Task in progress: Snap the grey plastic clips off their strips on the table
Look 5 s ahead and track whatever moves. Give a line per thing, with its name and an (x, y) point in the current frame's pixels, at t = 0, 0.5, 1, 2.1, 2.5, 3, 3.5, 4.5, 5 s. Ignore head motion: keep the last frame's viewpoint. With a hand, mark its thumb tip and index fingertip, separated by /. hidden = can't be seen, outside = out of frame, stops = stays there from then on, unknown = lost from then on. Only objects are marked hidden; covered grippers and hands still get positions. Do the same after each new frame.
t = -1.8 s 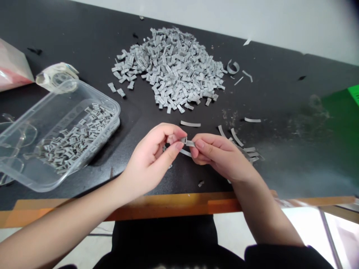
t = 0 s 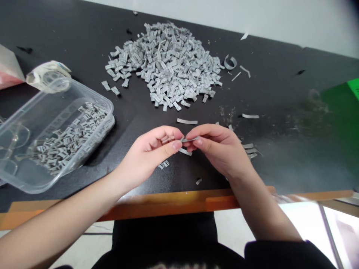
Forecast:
grey strip with clip: (188, 140) (178, 142) (179, 143) (184, 143) (185, 142) (181, 142) (186, 146) (180, 153) (198, 115)
left hand: (187, 142)/(184, 140) (187, 147)/(185, 144) (179, 147)/(182, 143) (182, 143)/(185, 144) (183, 147)/(186, 147) (182, 143)/(184, 149) (186, 147)/(176, 158) (184, 154)/(181, 157) (180, 149)/(179, 144)
right hand: (192, 141)/(188, 138) (183, 148)/(189, 144) (179, 145)/(181, 137) (186, 148)/(188, 144) (177, 153)/(186, 150) (187, 140)/(192, 143) (185, 143)/(186, 144) (180, 149)/(190, 155) (202, 116)/(196, 115)

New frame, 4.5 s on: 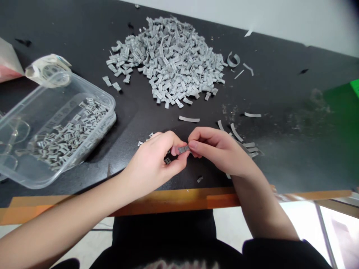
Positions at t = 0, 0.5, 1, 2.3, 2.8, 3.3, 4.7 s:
grey strip with clip: (183, 149) (201, 112) hidden (182, 109) (189, 108) stops
grey flexible strip: (189, 120) (189, 120) (185, 130) (186, 128) (191, 130) (189, 138) (187, 138)
small grey buckle clip: hidden hidden hidden (171, 146) (177, 138) hidden hidden
left hand: (187, 151)/(183, 154) (182, 146)/(181, 142) (163, 150)/(174, 140) (172, 145)/(172, 146) (180, 140)/(183, 138) (189, 141)/(187, 138) (186, 140)/(185, 133)
right hand: (183, 146)/(193, 153) (205, 113)/(199, 112) (192, 128)/(187, 130) (193, 128)/(191, 132) (190, 135)/(196, 134) (197, 136)/(198, 132) (185, 141)/(194, 139)

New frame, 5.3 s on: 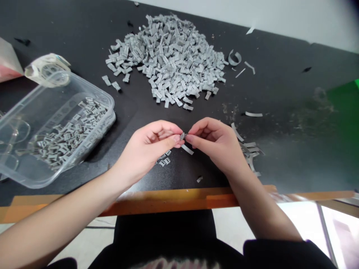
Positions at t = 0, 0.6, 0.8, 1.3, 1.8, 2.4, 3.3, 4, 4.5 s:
grey flexible strip: (184, 136) (184, 139) (185, 139) (187, 142) (187, 145) (183, 143) (183, 147) (180, 146) (186, 149)
small grey buckle clip: (182, 137) (183, 139) (183, 139) (186, 142) (187, 145) (185, 142) (189, 149) (186, 146) (191, 151)
left hand: (183, 137)/(183, 133) (183, 144)/(186, 137) (182, 143)/(184, 138) (185, 144)/(186, 141) (186, 149)/(191, 146) (188, 147)/(184, 140) (191, 152)/(192, 148) (187, 149)/(188, 146) (192, 156)/(195, 149)
right hand: (183, 140)/(191, 137) (185, 139)/(186, 136) (183, 142)/(187, 139) (186, 141)/(190, 145) (185, 143)/(187, 145) (191, 133)/(191, 135) (188, 160)/(193, 148) (186, 151)/(193, 138) (200, 144)/(189, 143)

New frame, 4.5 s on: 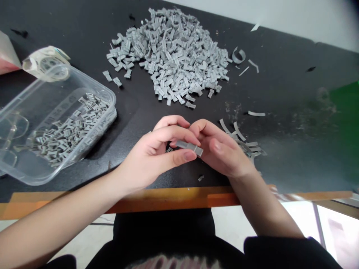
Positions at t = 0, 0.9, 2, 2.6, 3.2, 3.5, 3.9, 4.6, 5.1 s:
grey flexible strip: (190, 147) (195, 154) (193, 151) (196, 150) (195, 153) (193, 145) (191, 150) (192, 146) (195, 145)
small grey buckle clip: (195, 149) (200, 157) (196, 152) (196, 150) (195, 153) (192, 145) (191, 150) (191, 146) (195, 145)
left hand: (196, 154)/(200, 148) (201, 161)/(202, 157) (194, 155)/(196, 153) (197, 153)/(199, 152) (191, 151)/(193, 147) (189, 147)/(192, 146) (190, 152)/(193, 151) (190, 150)/(193, 153) (195, 152)/(196, 138)
right hand: (205, 143)/(193, 141) (193, 154)/(194, 145) (192, 145)/(192, 140) (190, 146)/(191, 136) (186, 150)/(185, 149) (188, 148)/(187, 144) (192, 152)/(189, 141) (194, 150)/(199, 148) (193, 147)/(194, 142)

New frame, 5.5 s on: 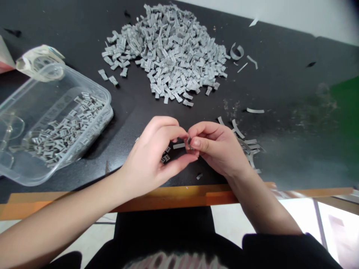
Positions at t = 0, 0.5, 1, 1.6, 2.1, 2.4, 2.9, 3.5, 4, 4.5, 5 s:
grey flexible strip: (189, 141) (177, 139) (186, 137) (187, 142) (187, 141) (189, 137) (181, 143) (186, 144) (185, 145) (186, 144) (183, 136)
small grey buckle clip: (189, 141) (177, 139) (186, 137) (187, 137) (188, 137) (189, 137) (181, 143) (186, 144) (185, 145) (185, 144) (183, 136)
left hand: (193, 153)/(189, 142) (177, 140)/(178, 143) (174, 134)/(176, 131) (176, 138)/(180, 138) (180, 140)/(181, 145) (180, 141)/(181, 146) (179, 134)/(178, 144) (189, 139)/(181, 146) (186, 141)/(185, 147) (184, 147)/(186, 151) (181, 137)/(183, 141)
right hand: (186, 143)/(190, 141) (177, 146)/(184, 138) (183, 136)/(183, 136) (181, 148)/(188, 142) (179, 149)/(186, 142) (183, 144)/(188, 140) (180, 150)/(184, 139) (187, 147)/(190, 141) (182, 157)/(195, 141) (181, 157)/(195, 142) (182, 139)/(185, 136)

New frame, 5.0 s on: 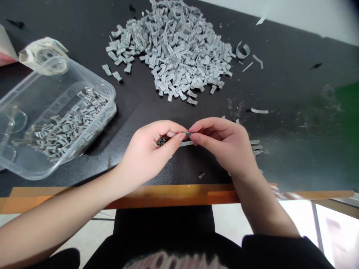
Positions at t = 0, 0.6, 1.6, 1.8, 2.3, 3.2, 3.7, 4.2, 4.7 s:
grey flexible strip: (188, 134) (188, 135) (184, 105) stops
grey flexible strip: (186, 143) (186, 143) (184, 144) (179, 144) (189, 132) (194, 142) (194, 144) (192, 141) (194, 129)
small grey buckle clip: (188, 134) hidden (184, 105) stops
small grey buckle clip: hidden hidden (172, 146) (173, 146) (180, 135) (191, 142) (192, 144) (190, 141) hidden
left hand: (186, 135)/(187, 139) (186, 136)/(183, 142) (171, 145)/(167, 143) (172, 146)/(172, 145) (181, 139)/(182, 138) (187, 144)/(194, 142) (187, 146)/(193, 142) (186, 142)/(193, 140) (189, 129)/(189, 126)
right hand: (187, 136)/(190, 133) (184, 139)/(186, 136) (184, 146)/(181, 145) (185, 142)/(183, 147) (190, 136)/(193, 134) (191, 148)/(198, 136) (194, 148)/(200, 139) (191, 142)/(195, 136) (200, 137)/(197, 126)

